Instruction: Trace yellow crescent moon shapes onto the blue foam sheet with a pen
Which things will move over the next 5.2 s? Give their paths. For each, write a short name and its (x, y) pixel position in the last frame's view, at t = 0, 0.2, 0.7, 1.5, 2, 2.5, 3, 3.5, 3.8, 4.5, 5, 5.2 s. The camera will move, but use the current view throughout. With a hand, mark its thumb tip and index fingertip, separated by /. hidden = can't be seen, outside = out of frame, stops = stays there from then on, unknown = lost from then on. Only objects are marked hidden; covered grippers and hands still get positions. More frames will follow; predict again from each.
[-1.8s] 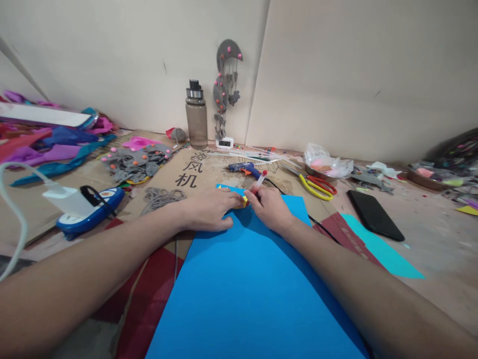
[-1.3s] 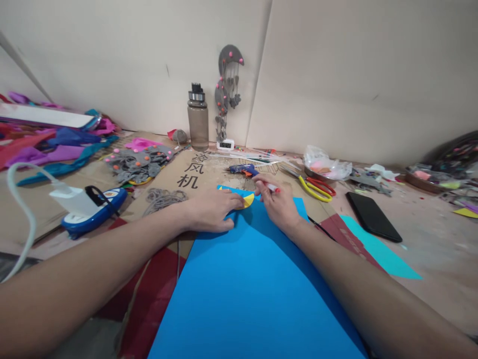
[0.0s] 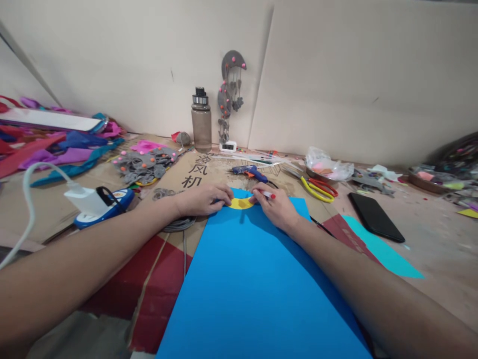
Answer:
white pen with red cap: (264, 193) (265, 194) (277, 184) (268, 186) (267, 187) (266, 186) (266, 187) (264, 188) (262, 188) (257, 189) (254, 188) (252, 188)
left hand: (224, 203)/(231, 210) (219, 204)/(232, 211) (216, 204)/(232, 210) stops
right hand: (254, 191)/(251, 195) (254, 191)/(251, 195) (261, 181)/(255, 192) (253, 192)/(255, 203) (252, 193)/(255, 204) (253, 193)/(256, 202) (251, 194)/(254, 204) (249, 194)/(253, 204) (247, 195)/(251, 205) (241, 196)/(244, 205) (239, 197)/(242, 206) (236, 198)/(241, 206)

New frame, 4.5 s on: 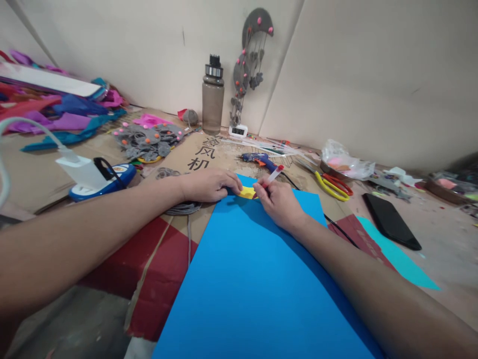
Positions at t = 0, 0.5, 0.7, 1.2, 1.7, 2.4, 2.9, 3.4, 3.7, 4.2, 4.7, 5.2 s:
white pen with red cap: (272, 177) (268, 177) (267, 177) (261, 175) (257, 173) (280, 177) (277, 178) (277, 178) (277, 177) (278, 178) (313, 170) (312, 172)
yellow crescent moon template: (246, 192) (245, 192) (244, 192) (243, 192) (242, 193) (248, 194) (246, 193) (236, 185) (240, 189) (239, 188) (246, 190) (249, 189)
left hand: (223, 190)/(241, 199) (222, 190)/(240, 199) (222, 190)/(239, 198) (222, 190)/(240, 198) (221, 190)/(240, 198) (220, 190)/(239, 197) (222, 192)/(246, 192) (273, 214)/(264, 202) (287, 232)/(261, 212) (291, 237)/(263, 210) (287, 235)/(262, 211) (266, 212)/(258, 209)
right hand: (254, 184)/(255, 194) (251, 185)/(253, 194) (249, 185)/(251, 195) (244, 184)/(245, 192) (239, 182)/(241, 192) (262, 172)/(259, 178) (262, 174)/(258, 179) (263, 174)/(258, 179) (263, 173)/(258, 179) (262, 174)/(258, 179) (298, 158)/(289, 163) (300, 161)/(291, 166)

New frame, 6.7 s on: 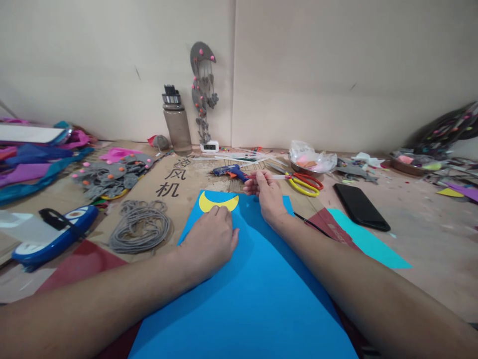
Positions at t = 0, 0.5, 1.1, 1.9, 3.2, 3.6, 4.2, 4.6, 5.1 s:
white pen with red cap: (275, 177) (275, 178) (246, 202) (246, 200) (215, 181) (216, 181) (214, 183) (222, 178) (221, 179)
yellow crescent moon template: (217, 204) (217, 206) (215, 207) (212, 204) (203, 204) (202, 203) stops
left hand: (238, 229)/(229, 223) (238, 229)/(229, 226) (238, 230)/(231, 225) (232, 225)/(223, 217) (233, 225)/(226, 214) (229, 221)/(222, 211) (226, 220)/(219, 212) stops
right hand: (258, 169)/(253, 176) (263, 170)/(258, 175) (230, 196)/(229, 195) (229, 194)/(231, 195) (200, 184)/(199, 187) (201, 184)/(199, 187) (200, 185)/(200, 188) (207, 181)/(207, 186) (206, 184)/(207, 188)

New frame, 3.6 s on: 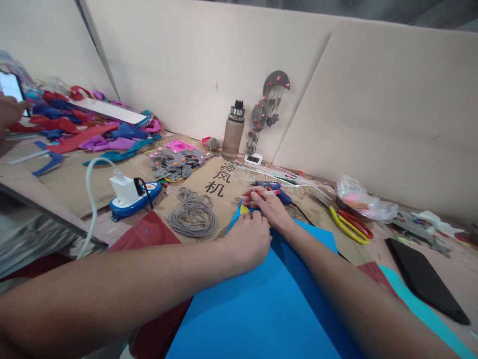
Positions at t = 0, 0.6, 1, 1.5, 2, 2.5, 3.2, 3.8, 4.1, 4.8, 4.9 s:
white pen with red cap: (264, 194) (264, 196) (270, 193) (269, 194) (268, 191) (265, 188) (264, 184) stops

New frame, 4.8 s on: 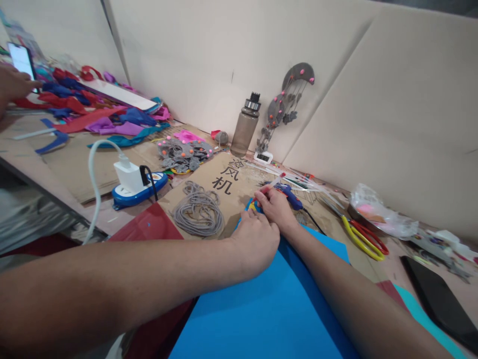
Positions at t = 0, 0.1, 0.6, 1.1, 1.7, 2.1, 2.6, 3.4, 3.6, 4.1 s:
white pen with red cap: (274, 182) (274, 183) (273, 189) (276, 186) (277, 183) (276, 184) (276, 186) (280, 191) (282, 192) (289, 193)
yellow crescent moon template: (252, 207) (253, 208) (252, 208) (252, 208) (252, 208) (252, 208) (254, 209) (263, 218) (265, 219) (267, 222)
right hand: (256, 192)/(258, 196) (256, 192)/(257, 197) (263, 189)/(263, 193) (261, 191)/(261, 195) (260, 193)/(261, 197) (260, 194)/(261, 198) (260, 196)/(261, 201) (265, 202)/(267, 208) (268, 203)/(268, 210) (275, 206)/(275, 213)

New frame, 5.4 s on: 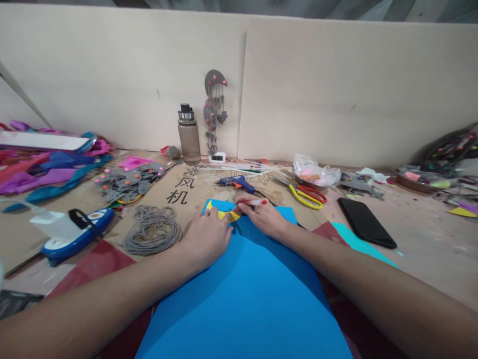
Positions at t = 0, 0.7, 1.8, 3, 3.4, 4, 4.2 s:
white pen with red cap: (253, 202) (244, 187) (242, 186) (250, 184) stops
right hand: (240, 204)/(235, 206) (230, 199)/(232, 203) (230, 200)/(231, 204) (242, 197)/(242, 203) (243, 196)/(243, 202) stops

